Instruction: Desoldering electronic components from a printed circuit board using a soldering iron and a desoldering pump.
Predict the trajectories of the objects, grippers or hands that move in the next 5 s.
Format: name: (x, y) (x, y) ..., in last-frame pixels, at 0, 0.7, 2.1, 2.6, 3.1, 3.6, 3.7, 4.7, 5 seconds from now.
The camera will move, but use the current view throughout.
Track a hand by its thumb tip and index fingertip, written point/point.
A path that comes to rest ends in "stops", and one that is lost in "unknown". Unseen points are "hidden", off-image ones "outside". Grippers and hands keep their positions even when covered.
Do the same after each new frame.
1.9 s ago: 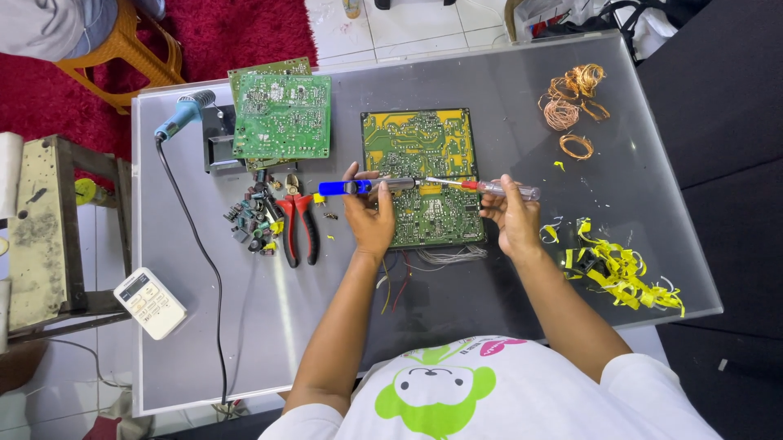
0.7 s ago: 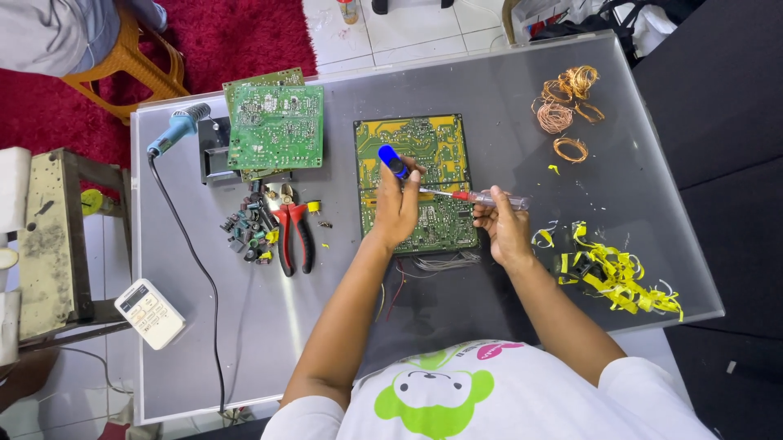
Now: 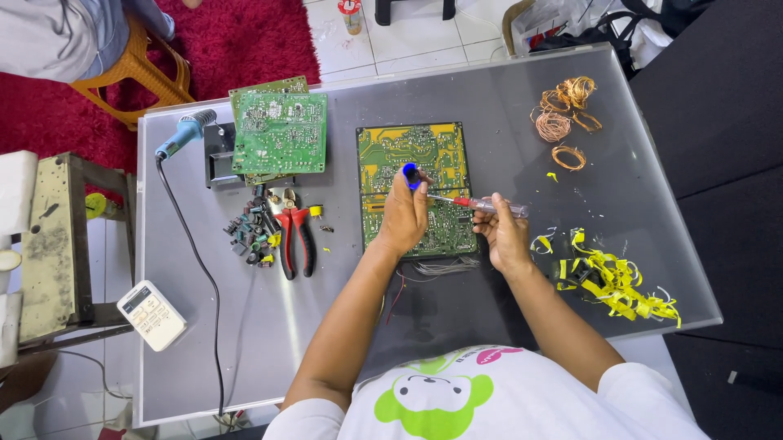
blue and silver desoldering pump: (415, 182) (355, 197) (388, 179) (415, 202) (397, 191) (356, 197) (354, 199) (338, 211) (341, 213)
left hand: (424, 185)/(427, 177) (326, 179)/(366, 195) (390, 188)/(401, 171) (424, 199)/(425, 218) (396, 194)/(404, 182) (361, 194)/(360, 178) (361, 194)/(357, 178) (347, 206)/(331, 191) (352, 209)/(336, 193)

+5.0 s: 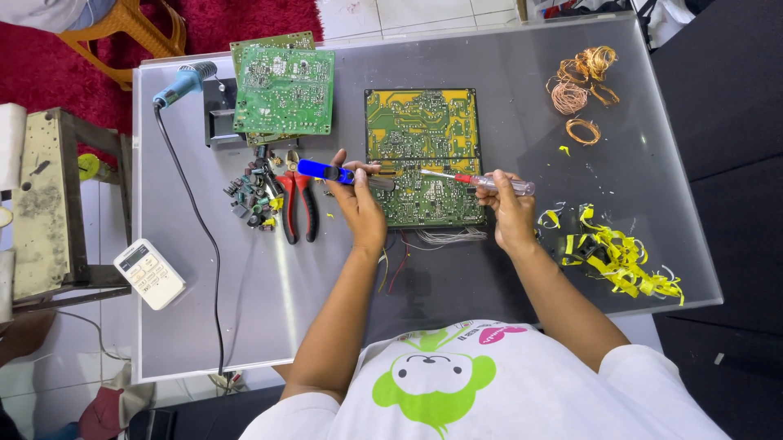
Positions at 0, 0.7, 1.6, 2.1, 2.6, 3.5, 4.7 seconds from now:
blue and silver desoldering pump: (346, 176) (366, 159) (397, 150) (365, 158) (347, 158) (330, 157) (356, 164)
left hand: (358, 172)/(342, 155) (379, 157)/(362, 137) (407, 151)/(407, 134) (337, 159)/(384, 156) (334, 144)/(346, 132) (319, 149)/(326, 134) (361, 168)/(372, 152)

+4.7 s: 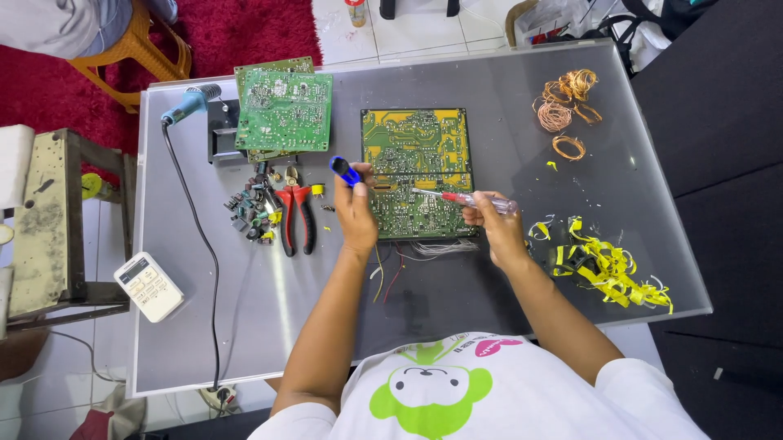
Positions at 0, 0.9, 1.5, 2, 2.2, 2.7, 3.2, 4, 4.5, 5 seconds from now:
blue and silver desoldering pump: (352, 178) (321, 176) (331, 175) (364, 168) (345, 167) (375, 166) (322, 179) (332, 172) (346, 166) (361, 164)
left hand: (357, 182)/(368, 167) (310, 170)/(323, 159) (319, 169)/(333, 157) (376, 166)/(372, 148) (358, 163)/(354, 146) (387, 168)/(388, 149) (282, 178)/(339, 186) (321, 165)/(338, 156) (340, 161)/(357, 153) (376, 163)/(375, 147)

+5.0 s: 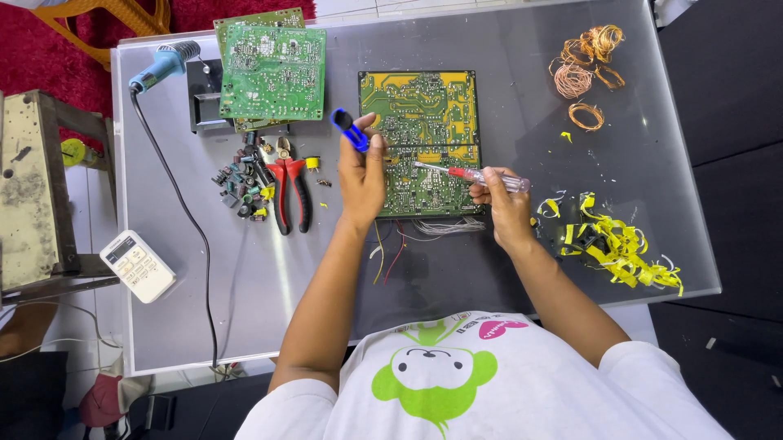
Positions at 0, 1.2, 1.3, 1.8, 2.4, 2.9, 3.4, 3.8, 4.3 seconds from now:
blue and silver desoldering pump: (358, 139) (330, 150) (333, 148) (344, 138) (352, 136) (333, 147) (337, 147) (345, 144) (357, 139)
screwdriver with clear and red handle: (472, 175) (454, 178) stops
left hand: (375, 138)/(374, 119) (318, 144)/(333, 130) (323, 142)/(336, 128) (346, 134)/(356, 121) (369, 137)/(370, 122) (321, 138)/(348, 136) (324, 139)/(344, 130) (334, 134)/(354, 126) (352, 133)/(372, 127)
right hand: (486, 168)/(480, 173) (461, 175)/(458, 174) (461, 175)/(457, 174) (465, 173)/(460, 174) stops

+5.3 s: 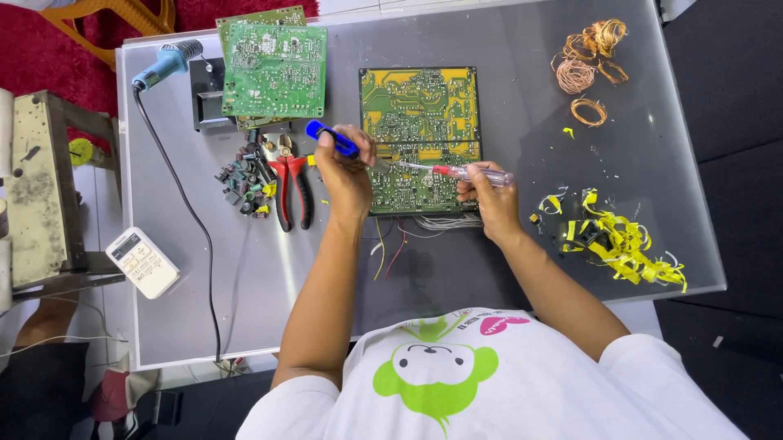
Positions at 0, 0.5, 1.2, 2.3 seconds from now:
blue and silver desoldering pump: (345, 147) (342, 140) (372, 133) (323, 161)
left hand: (317, 134)/(364, 146) (333, 127)/(346, 117) (387, 131)/(383, 114) (309, 149)/(319, 137)

